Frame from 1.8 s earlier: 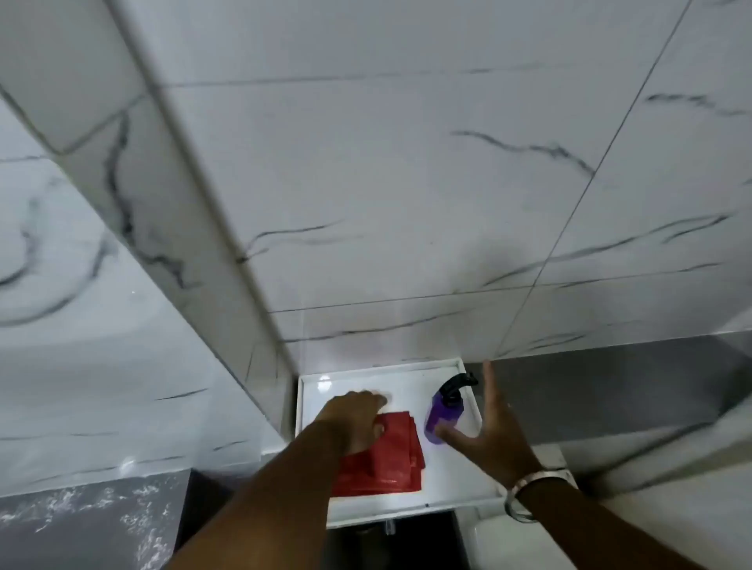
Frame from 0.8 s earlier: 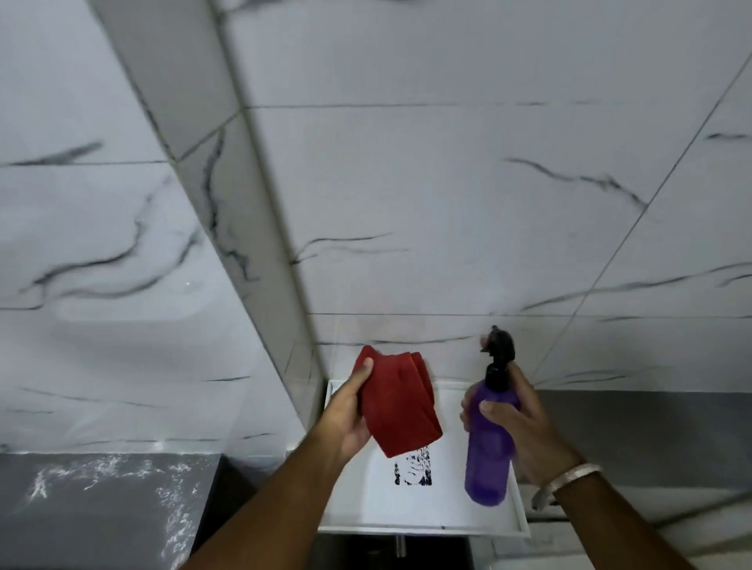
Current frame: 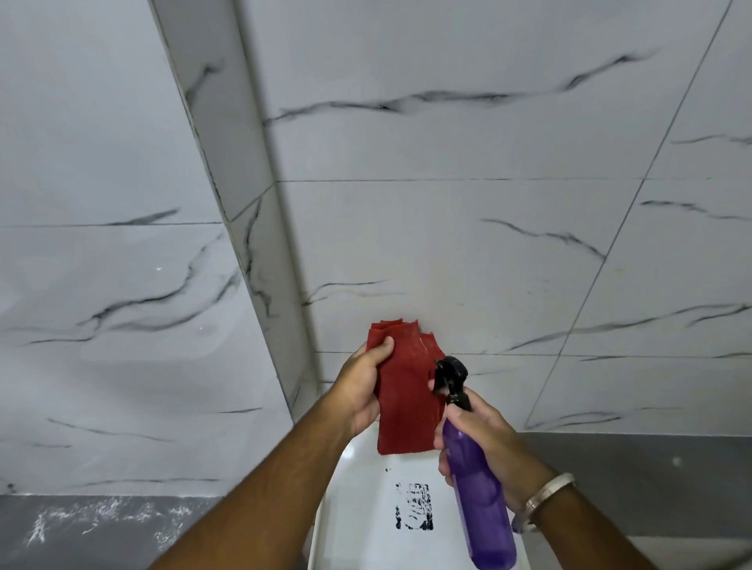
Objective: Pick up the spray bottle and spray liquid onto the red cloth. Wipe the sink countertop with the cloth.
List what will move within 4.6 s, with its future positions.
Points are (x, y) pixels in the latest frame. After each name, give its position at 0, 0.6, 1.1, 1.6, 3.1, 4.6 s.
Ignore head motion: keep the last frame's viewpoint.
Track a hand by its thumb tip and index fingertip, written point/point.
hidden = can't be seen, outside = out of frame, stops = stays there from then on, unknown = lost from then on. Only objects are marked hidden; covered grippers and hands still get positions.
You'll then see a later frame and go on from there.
red cloth: (407, 385) (406, 382) (402, 388) (403, 390) (112, 569) (106, 521)
purple spray bottle: (475, 476) (480, 541) (471, 466) (472, 492) hidden hidden
left hand: (392, 342)/(405, 340) (393, 338)/(403, 336) (387, 341)/(407, 349) (384, 346)/(402, 353) outside/(43, 567) outside
right hand: (442, 411)/(431, 402) (442, 485)/(442, 487) (443, 392)/(433, 405) (438, 421)/(430, 432) (148, 561)/(165, 516) outside/(122, 528)

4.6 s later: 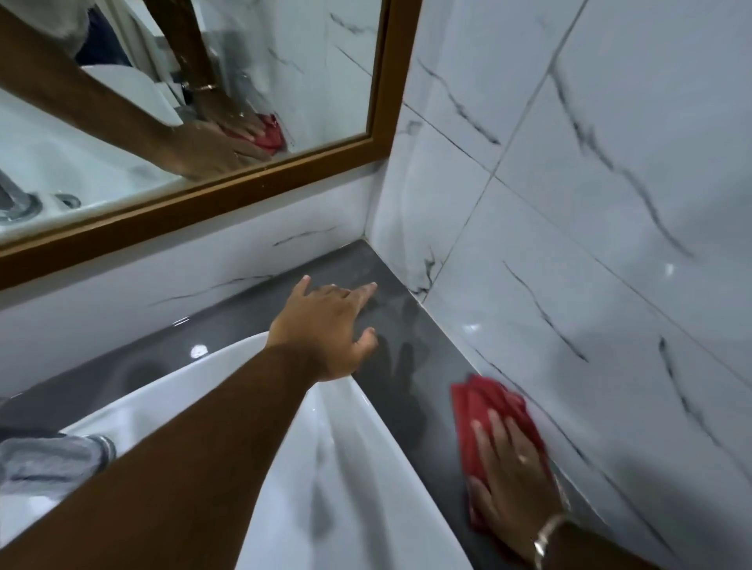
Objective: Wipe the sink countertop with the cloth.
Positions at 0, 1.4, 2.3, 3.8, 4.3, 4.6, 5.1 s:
red cloth: (493, 429) (544, 501) (542, 490) (578, 521) (515, 447) (535, 487) (538, 485)
left hand: (373, 329)/(371, 283) (373, 329)/(369, 280) (368, 325)/(366, 276) (368, 326)/(364, 277) (368, 325)/(365, 278) (367, 320)/(364, 279) outside/(469, 480)
right hand: (473, 485)/(478, 431) outside/(535, 493) (521, 524)/(512, 465) (551, 552)/(558, 500) (463, 489)/(465, 436) (507, 498)/(492, 446) (511, 520)/(507, 463)

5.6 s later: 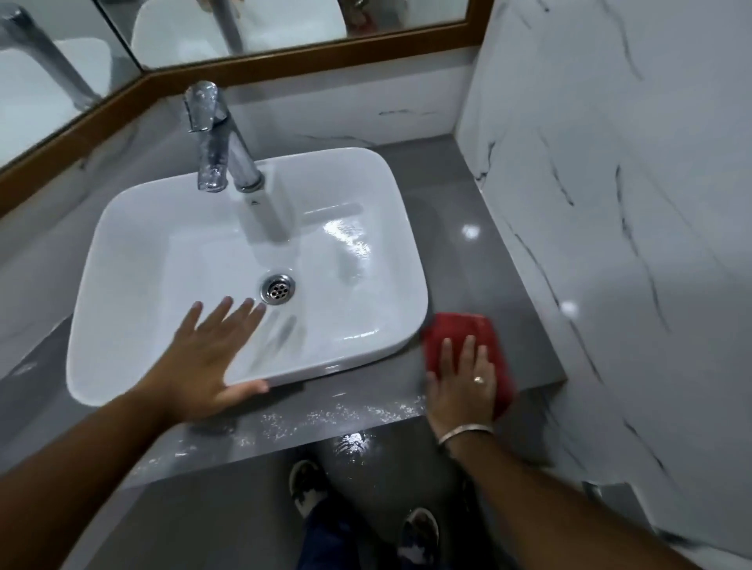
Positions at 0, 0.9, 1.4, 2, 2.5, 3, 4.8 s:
red cloth: (466, 353) (303, 408) (187, 448) (365, 401) (510, 340) (254, 439) hidden
left hand: (268, 383)/(257, 314) (201, 389)/(209, 315) (198, 365)/(203, 311) (194, 367)/(205, 313) (197, 367)/(207, 315) (8, 438)/(8, 384) unknown
right hand: (428, 376)/(445, 349) (311, 429)/(306, 384) (153, 480)/(156, 438) (342, 389)/(354, 359) (475, 360)/(492, 339) (226, 488)/(240, 439) unknown

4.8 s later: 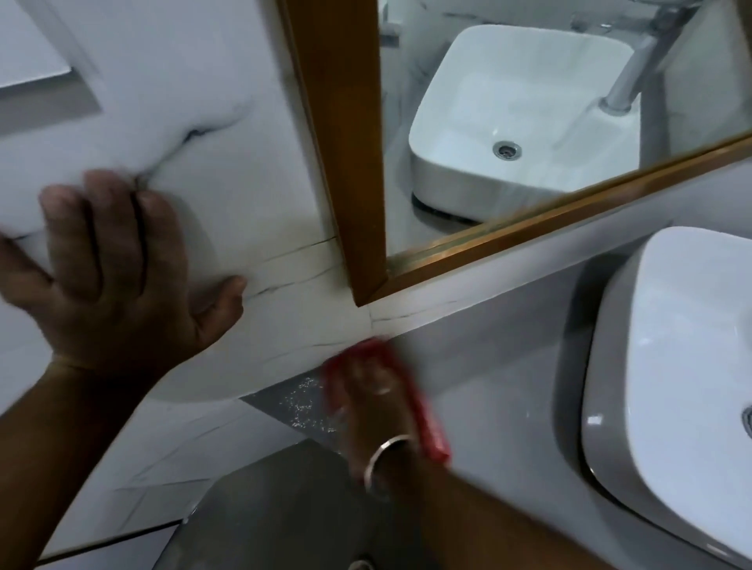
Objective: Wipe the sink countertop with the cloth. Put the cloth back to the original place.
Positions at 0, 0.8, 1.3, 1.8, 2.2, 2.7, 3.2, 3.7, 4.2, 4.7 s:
red cloth: hidden hidden (443, 406) (410, 415) (435, 367) (443, 376) (429, 403) (447, 457) (442, 465) outside

